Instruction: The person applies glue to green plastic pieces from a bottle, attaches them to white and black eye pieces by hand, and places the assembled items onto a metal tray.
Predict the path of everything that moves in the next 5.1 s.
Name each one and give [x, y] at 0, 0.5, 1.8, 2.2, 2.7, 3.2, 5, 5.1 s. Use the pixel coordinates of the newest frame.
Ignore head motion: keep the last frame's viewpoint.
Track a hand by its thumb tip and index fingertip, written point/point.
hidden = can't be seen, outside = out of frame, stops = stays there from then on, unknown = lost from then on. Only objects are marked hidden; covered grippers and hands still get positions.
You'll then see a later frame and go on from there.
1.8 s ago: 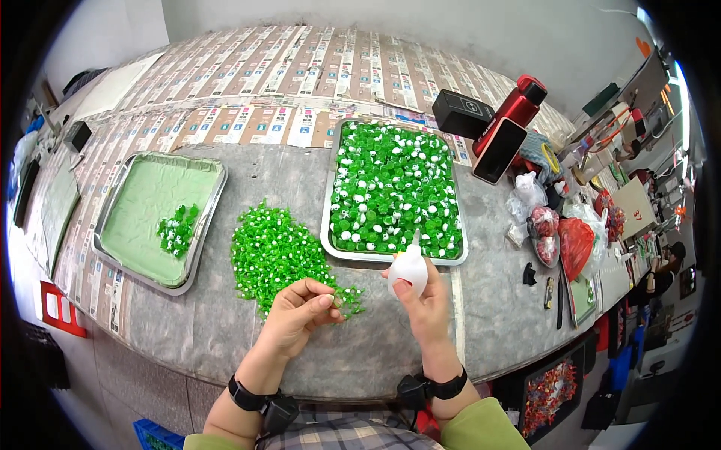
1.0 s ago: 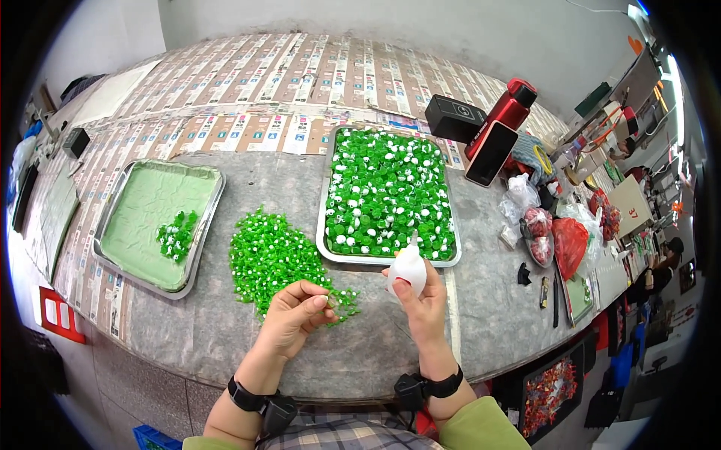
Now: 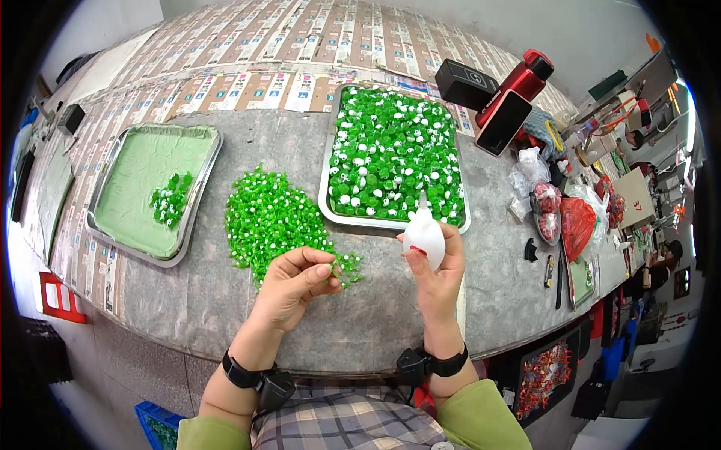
white plastic glue bottle: [424, 237] [446, 263] [424, 283] [426, 277] [423, 281] [473, 251] [485, 246] [485, 246]
small green plastic piece: [336, 269] [340, 268] [340, 264] [340, 262] [337, 259] [337, 258] [323, 240] [321, 239]
left hand: [324, 266]/[329, 260] [328, 266]/[330, 262] [328, 262]/[333, 261] [329, 261]/[333, 262] [329, 259]/[331, 251] [329, 260]/[332, 250] [313, 245]/[317, 235] [310, 243]/[314, 232]
right hand: [409, 251]/[425, 230] [431, 286]/[453, 245] [387, 312]/[438, 263] [394, 304]/[440, 255] [389, 304]/[437, 260] [470, 262]/[488, 237] [353, 306]/[353, 290] [346, 314]/[346, 297]

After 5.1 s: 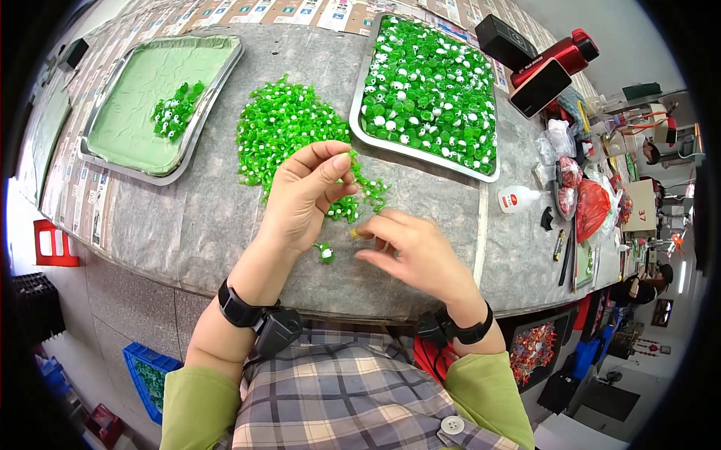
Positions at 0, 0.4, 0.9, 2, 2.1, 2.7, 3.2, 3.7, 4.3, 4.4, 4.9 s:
small green plastic piece: [353, 157] [342, 153] [377, 190] [379, 196] [380, 197] [372, 188] [381, 194] [383, 202] [377, 191] [350, 161] hidden
green and white eye piece: [327, 255] [344, 233] [397, 197] [389, 208] [390, 208] [388, 198] [397, 194] [394, 199] [386, 189] [359, 158] hidden
left hand: [340, 159]/[345, 150] [331, 156]/[334, 146] [364, 187]/[368, 180] [367, 189]/[373, 182] [369, 190]/[372, 184] [359, 183]/[365, 177] [366, 188]/[368, 181] [374, 205]/[374, 198] [365, 194]/[362, 187] [336, 164]/[333, 158] [258, 145]/[258, 124]
right hand: [367, 249]/[370, 230] [350, 247]/[352, 227] [397, 204]/[402, 181] [394, 218]/[386, 199] [394, 217]/[386, 200] [392, 212]/[391, 190] [402, 207]/[406, 185] [398, 207]/[396, 185] [392, 196]/[383, 174] [387, 197]/[385, 175] [323, 254]/[330, 234]

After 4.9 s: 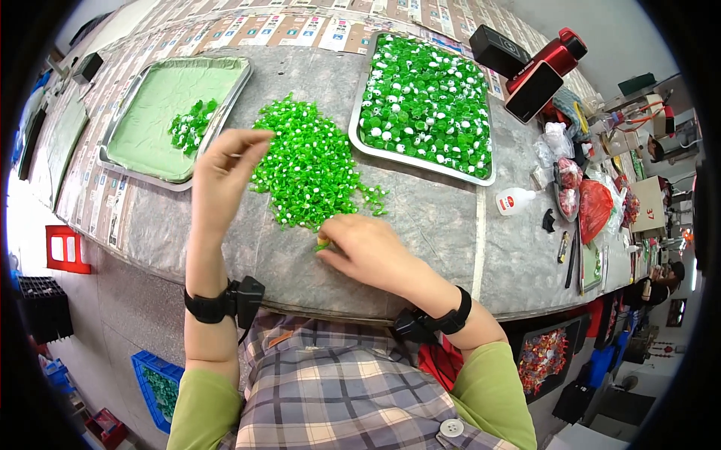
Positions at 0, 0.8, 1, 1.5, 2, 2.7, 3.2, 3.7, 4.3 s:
white plastic glue bottle: [514, 200] [514, 200] [513, 203] [509, 174] [456, 203] [461, 199] [462, 201] [455, 198] [518, 195]
small green plastic piece: [322, 245] [371, 186] [372, 185] [368, 180] stops
left hand: [267, 153]/[267, 135] [358, 184]/[362, 182] [356, 182]/[363, 178] [353, 182]/[362, 177] [355, 185]/[360, 184] [354, 184]/[360, 187] [355, 183]/[358, 179] [355, 182]/[356, 173] [352, 181]/[353, 173]
right hand: [326, 254]/[332, 236] [542, 196]/[545, 200] [513, 200]/[527, 198] [499, 185]/[513, 160] [435, 218]/[474, 183] [440, 210]/[475, 178] [453, 210]/[479, 183] [459, 206]/[477, 179] [517, 195]/[525, 184]

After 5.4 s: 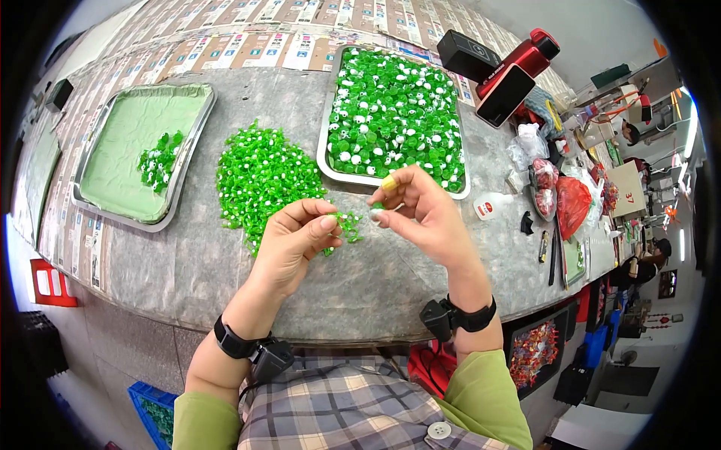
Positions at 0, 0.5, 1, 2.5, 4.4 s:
green and white eye piece: [377, 208] [362, 229] [362, 221] [149, 159] hidden
small green plastic piece: hidden hidden hidden [347, 225] [369, 205]
left hand: [328, 218]/[332, 210] [340, 224]/[345, 218] [338, 219]/[338, 213] [155, 158]/[144, 153] [365, 215]/[367, 205]
right hand: [385, 211]/[387, 187] [369, 234]/[365, 215] [372, 230]/[370, 210] [360, 234]/[362, 224] unknown

